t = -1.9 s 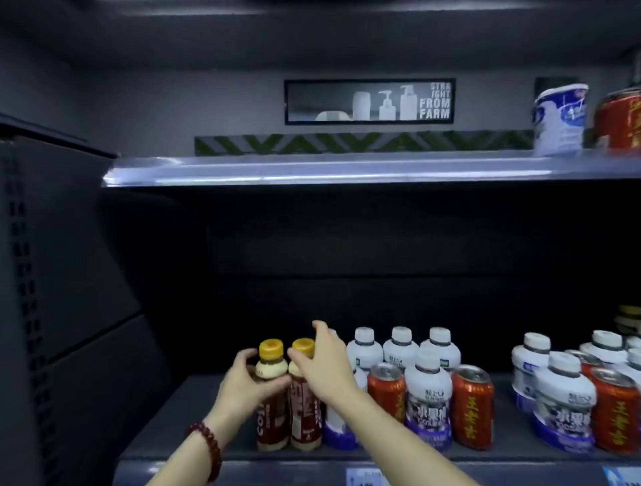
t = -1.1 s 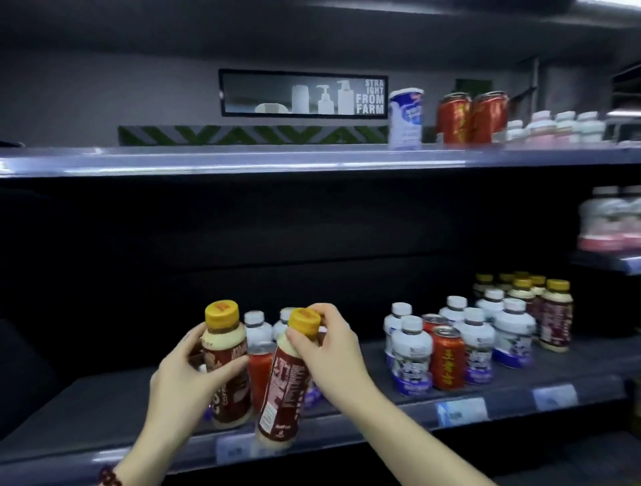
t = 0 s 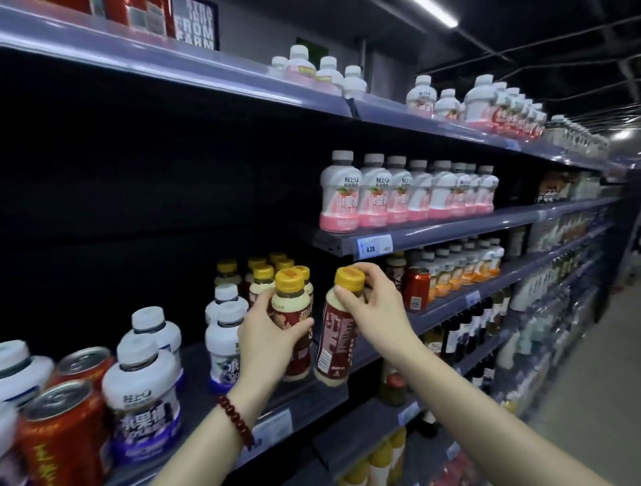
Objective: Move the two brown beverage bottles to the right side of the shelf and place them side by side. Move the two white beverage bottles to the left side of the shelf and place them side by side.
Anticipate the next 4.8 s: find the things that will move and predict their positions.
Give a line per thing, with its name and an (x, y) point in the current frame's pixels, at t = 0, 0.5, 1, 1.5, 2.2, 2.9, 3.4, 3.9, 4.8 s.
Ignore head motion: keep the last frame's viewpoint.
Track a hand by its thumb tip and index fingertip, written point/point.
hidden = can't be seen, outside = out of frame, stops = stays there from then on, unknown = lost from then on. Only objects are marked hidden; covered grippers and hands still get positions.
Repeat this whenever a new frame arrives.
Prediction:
brown coffee bottle with yellow cap: (291, 326) (286, 318) (281, 311) (277, 332) stops
brown coffee bottle with yellow cap: (340, 327) (314, 323) stops
white bottle with purple label: (226, 346) (226, 346) (226, 346) (226, 346) (236, 348) (170, 412) outside hidden hidden
white bottle with purple label: (224, 306) (224, 306) (224, 306) (224, 306) (220, 307) (232, 336) outside hidden hidden
left hand: (314, 321)/(291, 290) (302, 317)/(277, 289) (294, 313)/(266, 288) (243, 329)/(236, 304) (262, 350)/(227, 315) (218, 388)/(144, 365) outside unknown
right hand: (334, 288)/(342, 272) (308, 289)/(309, 273) (303, 295)/(307, 270) (265, 299)/(257, 282) (207, 303)/(220, 289) (206, 282)/(190, 272) outside unknown

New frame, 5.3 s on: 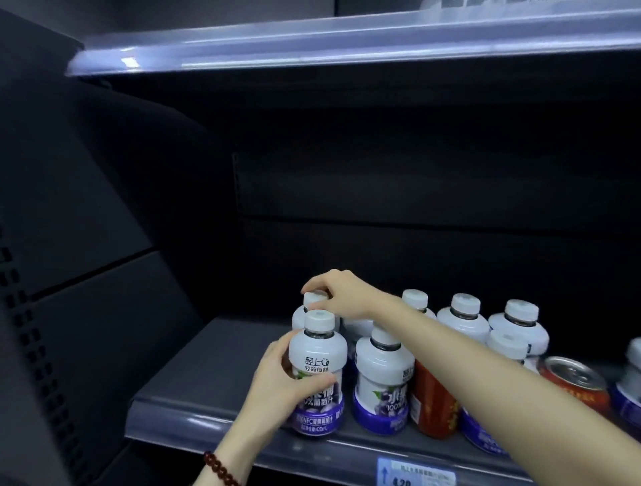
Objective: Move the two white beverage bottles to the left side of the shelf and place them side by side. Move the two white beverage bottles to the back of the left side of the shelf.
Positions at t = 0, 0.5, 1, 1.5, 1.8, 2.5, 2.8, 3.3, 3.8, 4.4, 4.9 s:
white bottle with purple label: outside outside outside outside outside outside outside outside (365, 340) (195, 346) (265, 359)
white bottle with purple label: outside outside outside outside outside outside outside outside (427, 270) (240, 288) (264, 298)
left hand: (334, 383)/(315, 332) (328, 393)/(314, 332) (377, 321)/(355, 278) (551, 371)/(569, 356) outside outside outside outside (410, 356)/(366, 277) (219, 361)/(188, 307) (274, 381)/(262, 321)
right hand: (311, 303)/(305, 290) (313, 301)/(307, 286) (378, 263)/(366, 261) (567, 327)/(544, 323) outside outside outside outside (418, 200)/(403, 179) (234, 242)/(246, 230) (257, 283)/(281, 281)

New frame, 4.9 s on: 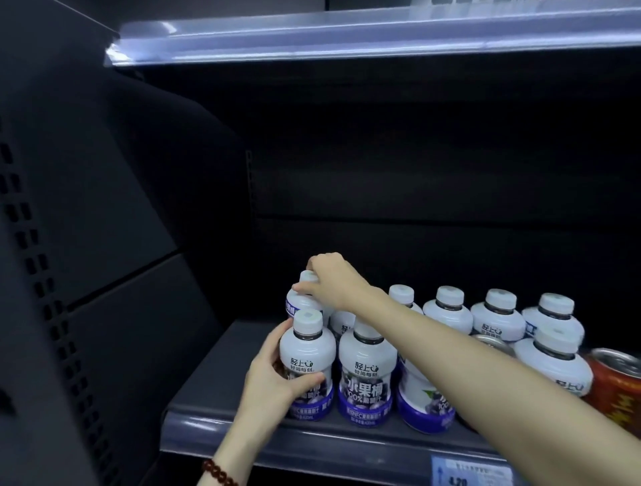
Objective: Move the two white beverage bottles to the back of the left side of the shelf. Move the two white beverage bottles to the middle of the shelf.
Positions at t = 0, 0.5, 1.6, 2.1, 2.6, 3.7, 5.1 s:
white bottle with purple label: (307, 363) (307, 365) hidden hidden hidden hidden (326, 367)
white bottle with purple label: outside outside outside outside outside outside (607, 330)
left hand: (321, 385)/(304, 324) (329, 385)/(301, 318) outside outside outside outside outside/(608, 293)
right hand: (293, 284)/(315, 281) (293, 301)/(299, 282) outside outside outside outside outside/(636, 264)

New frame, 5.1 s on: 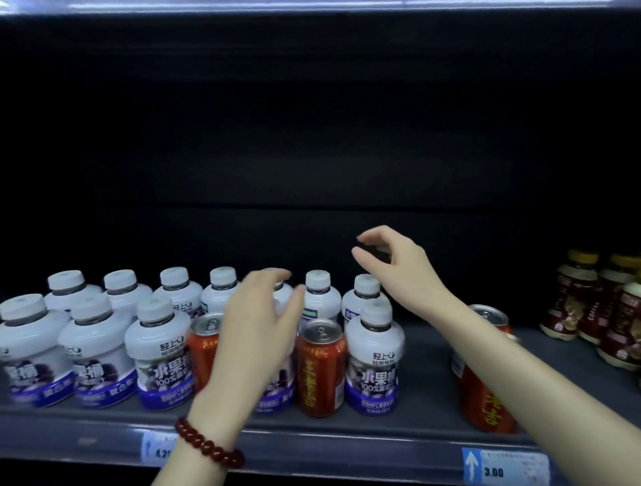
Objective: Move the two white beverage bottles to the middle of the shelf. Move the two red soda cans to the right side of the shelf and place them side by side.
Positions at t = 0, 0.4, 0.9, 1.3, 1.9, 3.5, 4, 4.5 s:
red soda can: (204, 351) (214, 360) (221, 359) (212, 305) (632, 408) hidden hidden (551, 387)
red soda can: (320, 368) (316, 368) (318, 373) (364, 339) outside (503, 323) stops
left hand: (304, 282)/(292, 265) (230, 346)/(217, 302) (232, 368)/(221, 317) (230, 328)/(213, 248) outside unknown
right hand: (354, 249)/(356, 239) (286, 362)/(302, 316) (308, 385)/(312, 329) (342, 343)/(353, 272) outside (543, 349)/(502, 302) (548, 347)/(507, 297) (547, 339)/(516, 296)

